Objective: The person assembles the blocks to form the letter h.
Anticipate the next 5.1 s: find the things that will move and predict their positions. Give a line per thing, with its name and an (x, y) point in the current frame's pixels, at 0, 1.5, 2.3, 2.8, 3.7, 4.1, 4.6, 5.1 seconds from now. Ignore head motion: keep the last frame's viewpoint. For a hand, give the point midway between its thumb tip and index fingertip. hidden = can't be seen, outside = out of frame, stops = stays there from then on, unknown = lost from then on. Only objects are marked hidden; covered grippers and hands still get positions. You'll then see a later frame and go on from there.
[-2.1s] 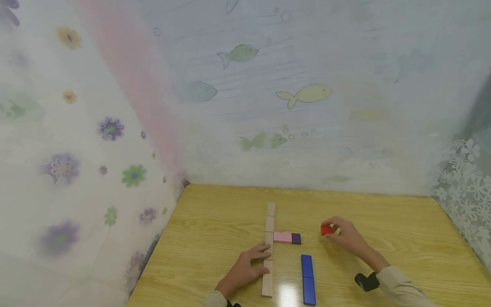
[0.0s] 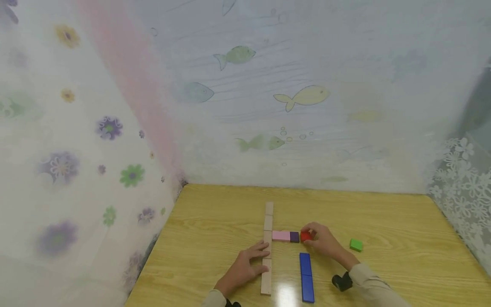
right hand: (300, 236) (308, 229) (330, 230) (341, 236) (353, 244) stops

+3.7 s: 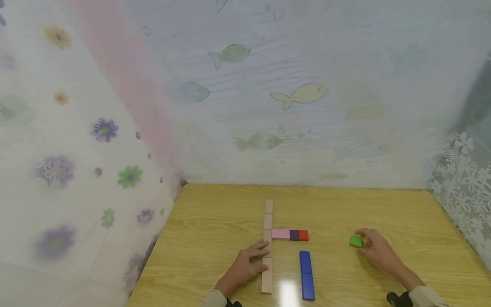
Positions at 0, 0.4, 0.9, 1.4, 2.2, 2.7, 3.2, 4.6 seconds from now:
small green block: (356, 241) (356, 241) (355, 241) (355, 241) (343, 236) (334, 236) (327, 237) (305, 245)
right hand: (353, 242) (351, 240) (351, 241) (351, 242) (339, 237) (331, 237) (323, 239) (304, 245)

